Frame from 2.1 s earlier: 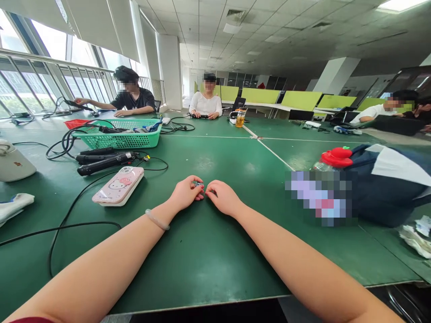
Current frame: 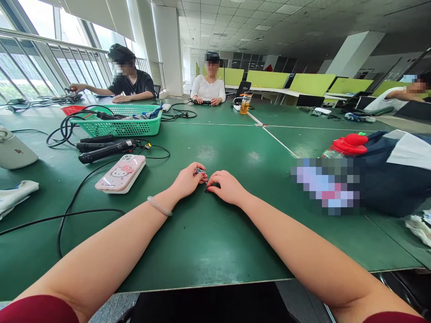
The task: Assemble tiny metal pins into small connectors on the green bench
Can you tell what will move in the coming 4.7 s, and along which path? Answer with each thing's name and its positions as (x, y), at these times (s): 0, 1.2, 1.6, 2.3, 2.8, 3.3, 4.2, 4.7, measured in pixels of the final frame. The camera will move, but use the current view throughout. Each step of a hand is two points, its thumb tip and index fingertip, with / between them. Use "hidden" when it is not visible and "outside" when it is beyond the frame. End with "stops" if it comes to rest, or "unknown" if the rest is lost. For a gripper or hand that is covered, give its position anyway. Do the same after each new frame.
left hand: (204, 173)/(206, 170) (205, 173)/(204, 170) (204, 172)/(202, 169) (202, 171)/(202, 169) (203, 172)/(204, 170) (204, 173)/(204, 170) (208, 180)/(208, 176) (210, 183)/(210, 178)
right hand: (208, 188)/(208, 189) (208, 182)/(208, 185) (210, 183)/(208, 184) (210, 185)/(206, 182) (210, 185)/(208, 179) (210, 185)/(205, 179) (216, 177)/(209, 175) (214, 178)/(208, 177)

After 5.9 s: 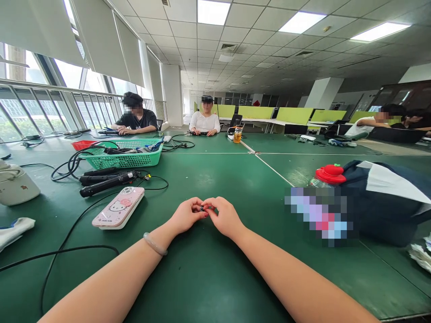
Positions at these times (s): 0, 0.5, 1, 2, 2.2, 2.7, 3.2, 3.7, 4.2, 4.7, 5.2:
tiny silver metal shell: hidden (206, 214) (206, 214) (206, 214) (206, 214) (206, 214) (206, 214) (206, 214) (208, 206) (205, 210) (206, 205)
left hand: (208, 214)/(205, 210) (203, 208)/(201, 204) (203, 209)/(203, 203) (207, 205)/(205, 206) (208, 206)/(206, 206) (208, 204)/(204, 203) (207, 205)/(204, 204) (207, 206)/(204, 202) (208, 211)/(205, 206) (209, 214)/(206, 208) (208, 208)/(205, 204)
right hand: (209, 210)/(202, 206) (203, 230)/(203, 226) (208, 216)/(206, 216) (209, 206)/(204, 207) (210, 206)/(206, 207) (210, 215)/(206, 212) (211, 214)/(206, 210) (212, 215)/(210, 217) (216, 203)/(214, 208) (212, 206)/(208, 210) (212, 205)/(209, 203)

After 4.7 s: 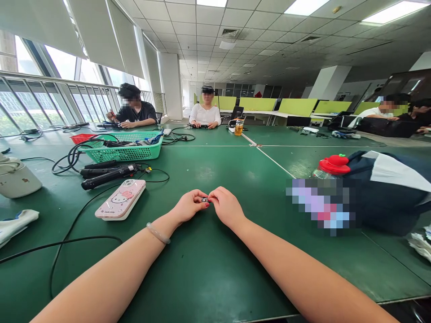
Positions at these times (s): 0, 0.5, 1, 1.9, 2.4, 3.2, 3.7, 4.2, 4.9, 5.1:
left hand: (210, 205)/(207, 199) (209, 199)/(206, 195) (208, 200)/(209, 197) (162, 192)/(165, 189) (165, 188)/(166, 188) (210, 198)/(214, 196) (206, 192)/(209, 192) (206, 196)/(207, 193) (208, 206)/(211, 195) (208, 205)/(212, 195)
right hand: (213, 197)/(210, 201) (213, 196)/(210, 195) (206, 202)/(209, 203) (215, 197)/(216, 205) (213, 203)/(213, 209) (205, 210)/(209, 206) (208, 206)/(209, 206) stops

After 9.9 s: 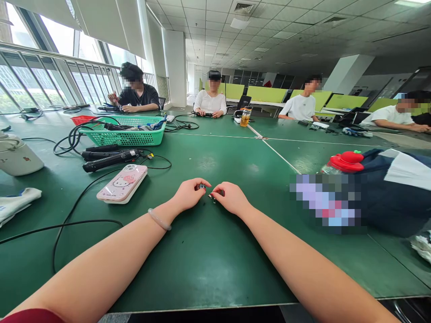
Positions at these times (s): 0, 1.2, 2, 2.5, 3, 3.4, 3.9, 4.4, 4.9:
left hand: (204, 190)/(209, 187) (209, 195)/(211, 189) (207, 194)/(208, 189) (210, 197)/(209, 191) (211, 196)/(210, 190) (211, 196)/(209, 190) (211, 194)/(210, 188) (206, 190)/(206, 183) (212, 192)/(208, 186)
right hand: (212, 194)/(214, 197) (212, 190)/(209, 193) (213, 190)/(211, 195) (212, 190)/(210, 194) (212, 189)/(211, 193) (211, 189)/(211, 190) (212, 186)/(216, 189) (209, 195)/(207, 198) (213, 187)/(215, 188)

